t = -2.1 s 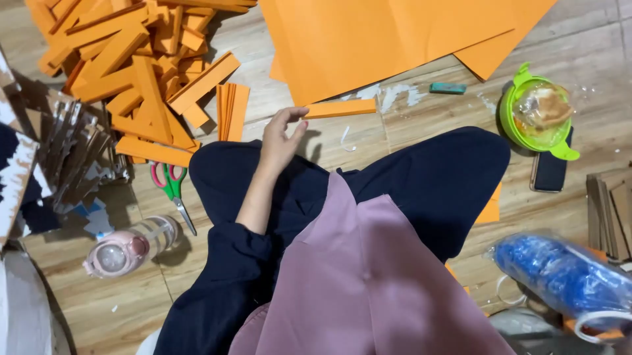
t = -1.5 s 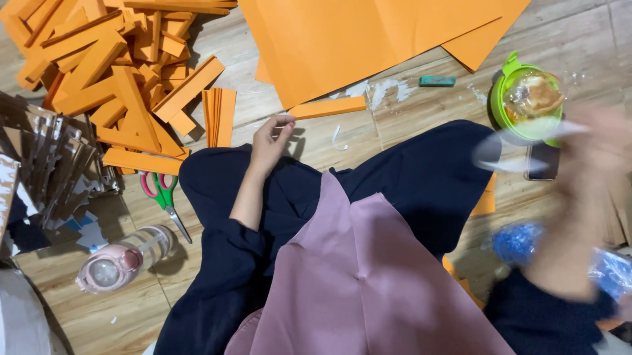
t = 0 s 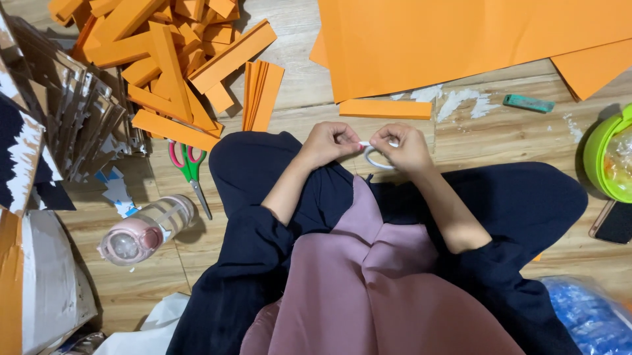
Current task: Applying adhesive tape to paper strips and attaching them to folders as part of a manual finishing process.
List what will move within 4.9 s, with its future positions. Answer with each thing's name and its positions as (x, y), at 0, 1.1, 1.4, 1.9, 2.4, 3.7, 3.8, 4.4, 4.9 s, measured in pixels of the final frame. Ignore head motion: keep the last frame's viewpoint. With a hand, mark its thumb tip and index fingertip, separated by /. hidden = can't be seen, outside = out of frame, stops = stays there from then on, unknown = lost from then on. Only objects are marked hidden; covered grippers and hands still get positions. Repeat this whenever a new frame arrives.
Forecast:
white tape roll: (382, 154) (366, 136) (364, 135) (364, 135) (364, 135) (424, 135) (436, 136) (455, 139) (453, 141)
white tape backing strip: hidden hidden hidden hidden hidden (373, 115) (378, 114) (390, 114) (390, 114)
left hand: (360, 150)/(359, 144) (335, 108)/(338, 106) (333, 108)/(336, 106) (331, 113)/(336, 106) (337, 113)/(337, 105) stops
right hand: (370, 142)/(371, 139) (351, 112)/(355, 113) (350, 111)/(355, 113) (349, 111)/(354, 113) (349, 111)/(354, 113) (404, 117)/(412, 116) (417, 117)/(423, 115) (438, 117)/(444, 114) (439, 116)/(442, 114)

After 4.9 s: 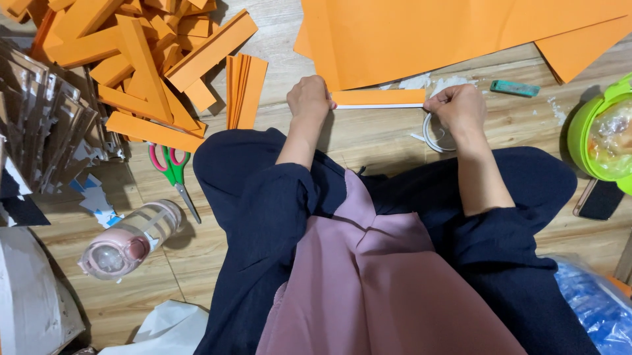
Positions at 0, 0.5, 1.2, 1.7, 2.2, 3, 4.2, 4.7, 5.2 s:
white tape roll: (443, 131) (441, 132) (439, 132) (436, 132) (431, 131) (531, 94) (498, 117) stops
orange paper strip: (379, 98) (379, 97) (378, 98) (377, 98) (365, 105) (365, 108) (382, 94) (379, 111) (379, 103)
white tape backing strip: (379, 106) (379, 106) (378, 106) (376, 106) (366, 114) (367, 116) (389, 95) (381, 118) (382, 110)
left hand: (329, 106)/(326, 102) (331, 105)/(326, 101) (330, 106)/(326, 102) (388, 125)/(400, 102) (396, 143)/(394, 100) (409, 150)/(414, 104) (344, 114)/(340, 110) (337, 123)/(342, 113) (336, 119)/(342, 108)
right hand: (428, 106)/(431, 104) (429, 105)/(432, 104) (430, 105)/(432, 102) (425, 105)/(428, 105) (413, 102)/(415, 101) (487, 80)/(483, 71) (354, 117)/(353, 106) (350, 125)/(354, 124) (345, 127)/(346, 125)

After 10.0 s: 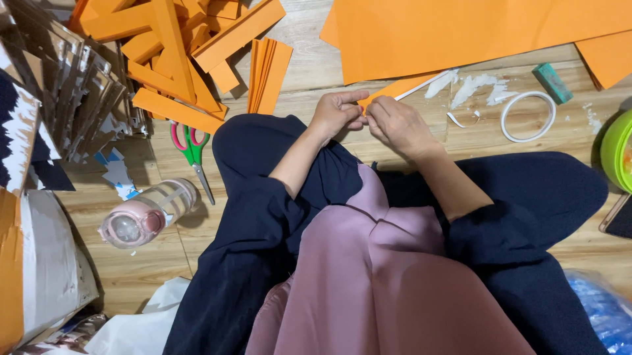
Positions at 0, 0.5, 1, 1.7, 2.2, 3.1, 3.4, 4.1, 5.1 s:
right hand: (368, 116)/(372, 112) (366, 120)/(369, 117) (366, 119)/(372, 120) (368, 116)/(371, 114) (366, 115)/(370, 115) (365, 115)/(370, 115) (367, 116)/(369, 113) (367, 116)/(373, 119) (458, 73)/(464, 65)

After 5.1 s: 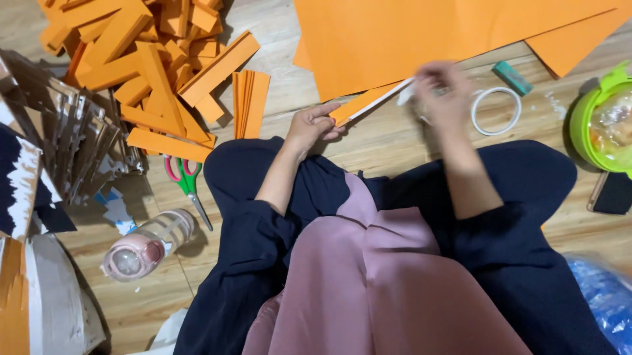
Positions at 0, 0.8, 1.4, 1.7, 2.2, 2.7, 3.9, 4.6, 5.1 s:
orange paper strip: (369, 101) (360, 80) (389, 90) (399, 70) outside (404, 79) (408, 69) (385, 103) (386, 105)
large orange folder: (434, 35) (434, 35) (434, 35) (434, 35) outside (432, 22) (452, 26) (445, 43) (447, 54)
white tape backing strip: (383, 98) outside (563, 82) stops
left hand: (335, 120)/(339, 106) (319, 116)/(321, 102) (340, 112)/(338, 97) (360, 90)/(353, 80) (334, 57)/(324, 44) (317, 97)/(301, 80) (338, 124)/(324, 63) (332, 121)/(332, 102) (344, 120)/(335, 117)
right hand: (418, 79)/(421, 72) (589, 79)/(600, 73) (444, 73)/(459, 27) (385, 94)/(383, 76) outside/(566, 13) (436, 73)/(446, 60) (442, 66)/(449, 63) (407, 97)/(427, 95) (407, 100)/(414, 96)

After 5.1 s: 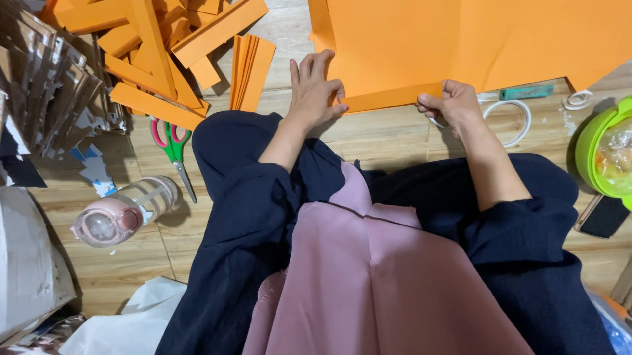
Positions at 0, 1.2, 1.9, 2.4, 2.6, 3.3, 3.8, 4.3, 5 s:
left hand: (346, 109)/(338, 104) (346, 109)/(339, 108) (346, 108)/(337, 107) (345, 108)/(339, 107) (344, 109)/(338, 107) (344, 109)/(338, 107) (344, 109)/(338, 108) (355, 102)/(371, 74) (389, 152)/(364, 111)
right hand: (416, 97)/(424, 94) (417, 97)/(432, 99) (416, 98)/(447, 100) (426, 96)/(436, 101) (427, 93)/(439, 98) (426, 95)/(443, 102) (425, 95)/(442, 101) (426, 94)/(440, 91) (389, 139)/(417, 105)

